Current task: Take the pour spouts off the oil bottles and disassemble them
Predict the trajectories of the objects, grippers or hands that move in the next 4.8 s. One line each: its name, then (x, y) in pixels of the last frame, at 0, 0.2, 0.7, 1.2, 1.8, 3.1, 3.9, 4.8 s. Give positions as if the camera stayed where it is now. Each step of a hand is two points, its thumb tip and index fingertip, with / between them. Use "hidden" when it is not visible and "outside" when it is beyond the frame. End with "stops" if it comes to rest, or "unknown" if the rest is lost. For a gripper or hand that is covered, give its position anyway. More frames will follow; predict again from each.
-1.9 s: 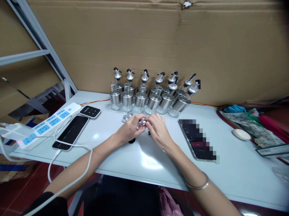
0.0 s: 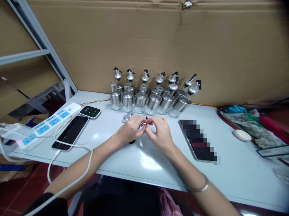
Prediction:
left hand: (146, 125)/(146, 125) (145, 126)/(146, 126) (146, 126)/(147, 126) (146, 126)/(148, 127) (149, 129)/(148, 118) (143, 121)/(145, 120) stops
right hand: (147, 125)/(147, 126) (147, 126)/(147, 127) (148, 126)/(147, 129) (148, 126)/(147, 129) (150, 120)/(148, 123) (154, 124)/(155, 129) (154, 128)/(152, 131) (150, 129)/(150, 132)

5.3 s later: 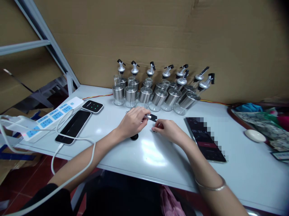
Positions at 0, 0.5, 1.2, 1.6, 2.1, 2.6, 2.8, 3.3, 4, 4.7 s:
black round spout stopper: hidden hidden (155, 114) (153, 116) (153, 116) (154, 121) (153, 121) (153, 119) (152, 119) (150, 116)
left hand: (146, 117)/(150, 116) (149, 119)/(149, 115) (149, 120)/(151, 116) (154, 124)/(152, 113) (154, 124)/(154, 111) (157, 126)/(152, 116) (155, 128)/(151, 118) (153, 125)/(152, 118) (151, 123)/(150, 119) (151, 122)/(147, 119)
right hand: (153, 129)/(155, 130) (155, 122)/(156, 125) (153, 117)/(155, 113) (154, 116)/(153, 113) (153, 117)/(152, 114) (152, 120)/(153, 121) (152, 121)/(153, 121) (152, 121)/(152, 120) (152, 122)/(151, 122) (151, 123)/(148, 123)

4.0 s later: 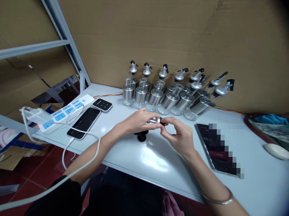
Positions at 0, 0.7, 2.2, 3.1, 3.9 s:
silver pour spout body: (157, 121) (156, 120) (152, 125) (141, 106) (143, 114)
black round spout stopper: (163, 122) (161, 119) (158, 124) (180, 116) (150, 138)
left hand: (162, 127)/(160, 122) (162, 125)/(157, 121) (155, 130)/(153, 125) (147, 108)/(140, 106) (140, 118)/(148, 112)
right hand: (162, 126)/(162, 125) (162, 126)/(159, 126) (158, 127)/(157, 125) (179, 120)/(178, 118) (157, 140)/(149, 135)

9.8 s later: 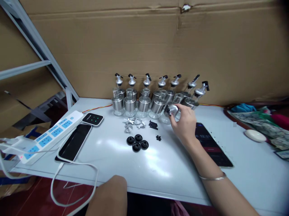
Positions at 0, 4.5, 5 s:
silver and black pour spout: (172, 110) (185, 117) (172, 123)
right hand: (171, 113)/(173, 105) (173, 116)/(190, 109) (162, 123)/(174, 118)

